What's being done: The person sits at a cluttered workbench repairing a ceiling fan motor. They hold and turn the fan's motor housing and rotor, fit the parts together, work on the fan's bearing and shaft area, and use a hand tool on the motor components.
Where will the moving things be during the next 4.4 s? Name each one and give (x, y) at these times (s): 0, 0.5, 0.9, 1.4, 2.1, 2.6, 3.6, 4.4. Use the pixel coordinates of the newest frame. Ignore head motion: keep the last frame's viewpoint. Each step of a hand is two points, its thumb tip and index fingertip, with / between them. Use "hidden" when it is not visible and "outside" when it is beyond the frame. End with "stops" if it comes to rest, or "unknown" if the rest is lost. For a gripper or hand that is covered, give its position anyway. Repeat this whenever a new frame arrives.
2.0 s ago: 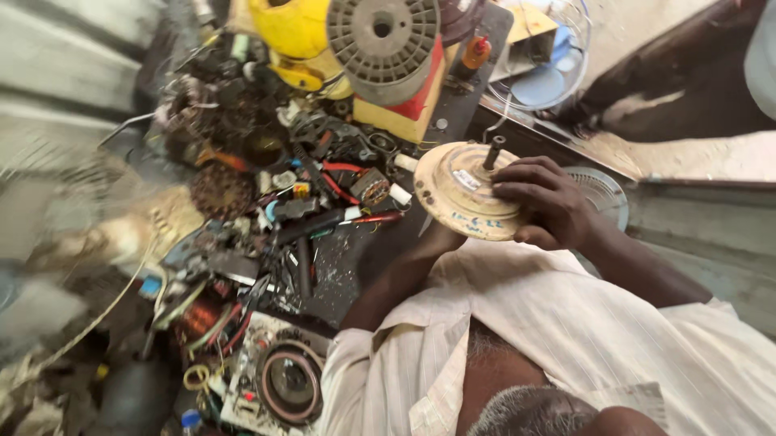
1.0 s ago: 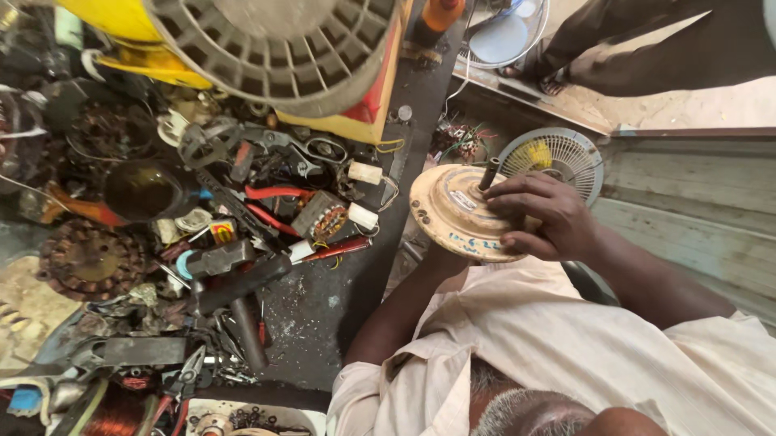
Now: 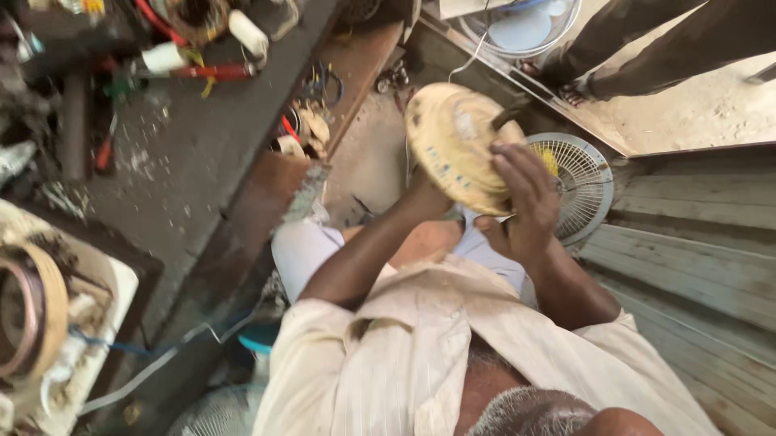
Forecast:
cream fan motor cover with shaft: (467, 148) (494, 145) (470, 147) (469, 147) (434, 162) (422, 165) (403, 112) (415, 133)
left hand: (472, 181)/(476, 159) (484, 179)/(489, 160) (467, 184)/(474, 168) (465, 177)/(472, 160) (437, 175)/(448, 163) (423, 168)/(434, 150) (419, 151)/(422, 132) (421, 169)/(427, 160)
right hand: (473, 216)/(498, 156) (505, 206)/(533, 152) (479, 189)/(503, 141) (476, 205)/(501, 152) (458, 236)/(470, 188) (450, 251)/(451, 216) (493, 169)/(518, 136) (570, 214)/(571, 167)

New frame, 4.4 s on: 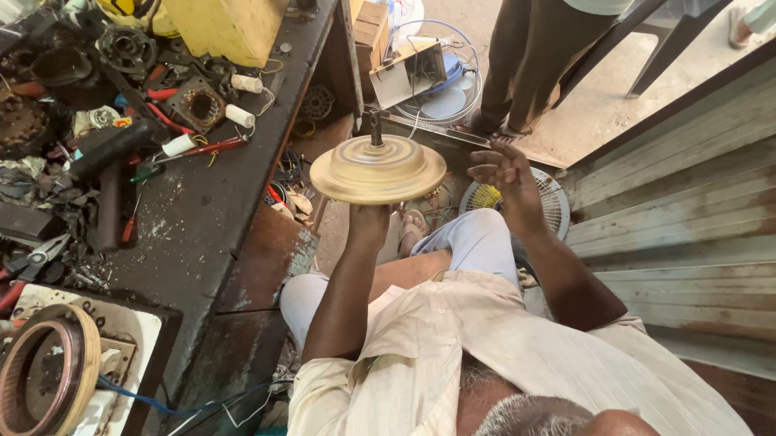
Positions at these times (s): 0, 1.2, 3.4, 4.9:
cream fan motor cover with shaft: (377, 170) (366, 191) (337, 216) (345, 207)
left hand: (390, 197)/(393, 188) (373, 221)/(376, 208) (351, 233)/(346, 214) (350, 226)/(357, 212)

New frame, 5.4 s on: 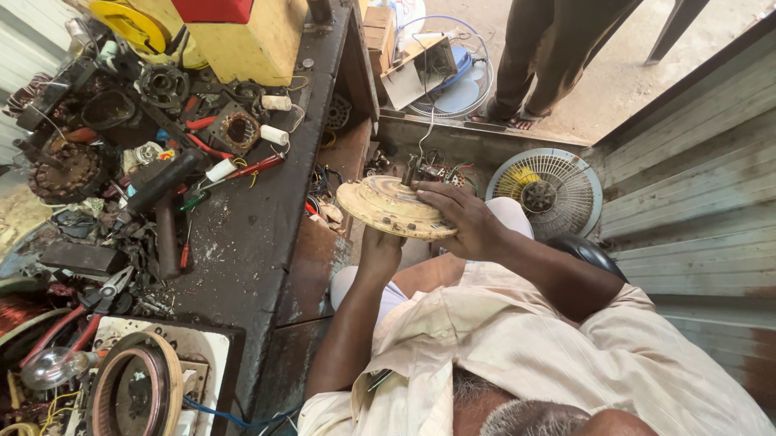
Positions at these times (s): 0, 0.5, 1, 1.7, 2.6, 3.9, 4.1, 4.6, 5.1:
cream fan motor cover with shaft: (395, 207) (402, 202) (403, 183) (273, 193) (270, 212) (375, 176) (387, 171) (388, 179) (372, 177)
left hand: (399, 216)/(406, 217) (408, 209)/(415, 210) (421, 219)/(408, 214) (285, 205)/(266, 192) (274, 209)/(261, 208) (384, 188)/(375, 171) (378, 188)/(379, 174) (393, 189)/(380, 182) (377, 187)/(365, 172)
right hand: (432, 237)/(421, 192) (436, 228)/(432, 187) (440, 177)/(434, 160) (332, 173)/(316, 173) (308, 193)/(299, 194) (413, 175)/(403, 164) (416, 173)/(418, 159) (419, 185)/(418, 168) (394, 186)/(398, 164)

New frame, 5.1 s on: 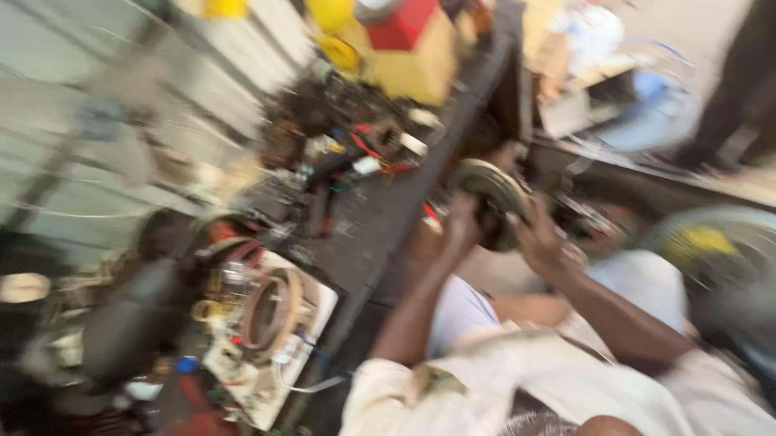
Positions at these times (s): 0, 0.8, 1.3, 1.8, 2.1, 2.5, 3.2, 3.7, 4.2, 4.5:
cream fan motor cover with shaft: (491, 203) (557, 208) (578, 217) (595, 194) (585, 171) (564, 174) (520, 224) (513, 225) (515, 241) (510, 243)
left hand: (494, 213)/(485, 197) (563, 219)/(554, 203) (581, 230)/(576, 210) (600, 208)/(591, 195) (592, 186)/(584, 171) (570, 187)/(563, 170) (530, 231)/(522, 212) (526, 229)/(525, 210) (521, 243)/(522, 221) (525, 248)/(521, 225)
right hand: (510, 217)/(521, 196) (583, 233)/(594, 206) (601, 244)/(613, 216) (612, 228)/(626, 200) (600, 203)/(619, 171) (571, 207)/(594, 172) (527, 262)/(543, 218) (537, 293)/(540, 255) (536, 308)/(540, 266) (538, 303)/(540, 251)

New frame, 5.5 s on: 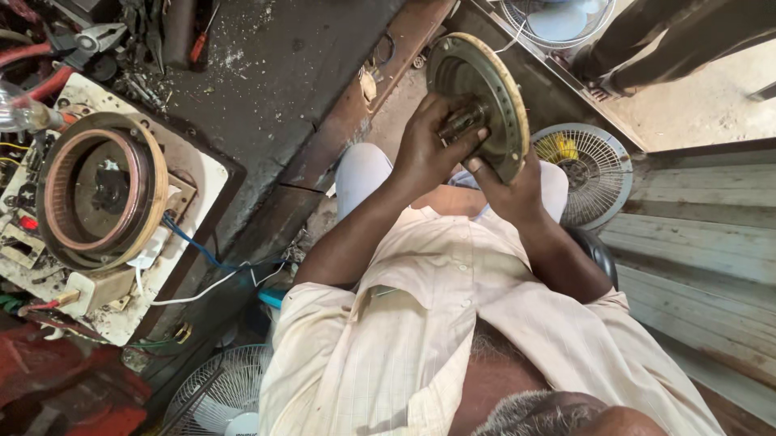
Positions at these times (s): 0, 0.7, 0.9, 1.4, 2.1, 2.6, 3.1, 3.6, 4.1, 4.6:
cream fan motor cover with shaft: (478, 107) (485, 108) (471, 109) (483, 107) (476, 127) (440, 133) (414, 129) (370, 65) (365, 24) (324, 35)
left hand: (482, 134)/(471, 104) (488, 131)/(481, 97) (476, 130)/(466, 97) (483, 127)/(478, 97) (477, 141)/(472, 117) (442, 143)/(432, 111) (435, 135)/(418, 98) (375, 91)/(349, 69) (334, 59)/(330, 55) (333, 51)/(305, 31)
right hand: (472, 162)/(485, 128) (481, 166)/(497, 135) (469, 161)/(486, 131) (473, 161)/(506, 111) (462, 182)/(513, 126) (446, 199)/(487, 136) (451, 192)/(459, 136) (406, 106)/(393, 72) (387, 68)/(384, 30) (364, 51)/(339, 23)

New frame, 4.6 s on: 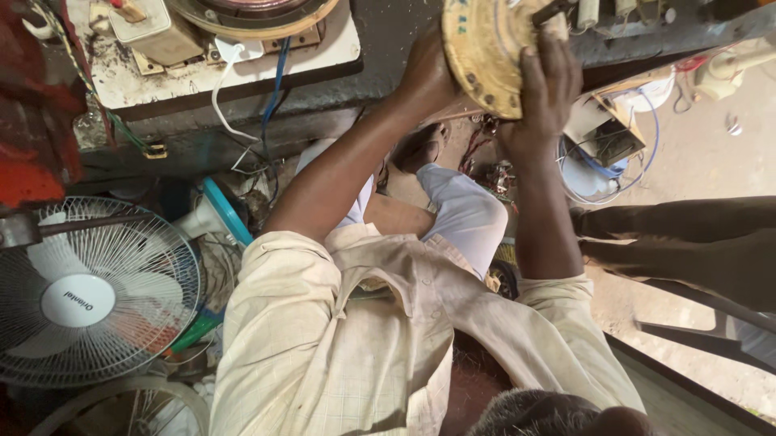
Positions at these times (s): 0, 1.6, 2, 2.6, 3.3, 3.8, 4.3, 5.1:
cream fan motor cover with shaft: (500, 42) (470, 63) (475, 57) (472, 60) (444, 53) (444, 53) (455, 62) (463, 56)
small black-handled hammer: hidden hidden (649, 39) (545, 77) (498, 75) (541, 78) (532, 82) (538, 63)
left hand: (485, 59)/(485, 25) (442, 49)/outside (449, 41)/outside (446, 37)/outside (412, 31)/outside (410, 33)/outside (427, 37)/outside (434, 38)/outside

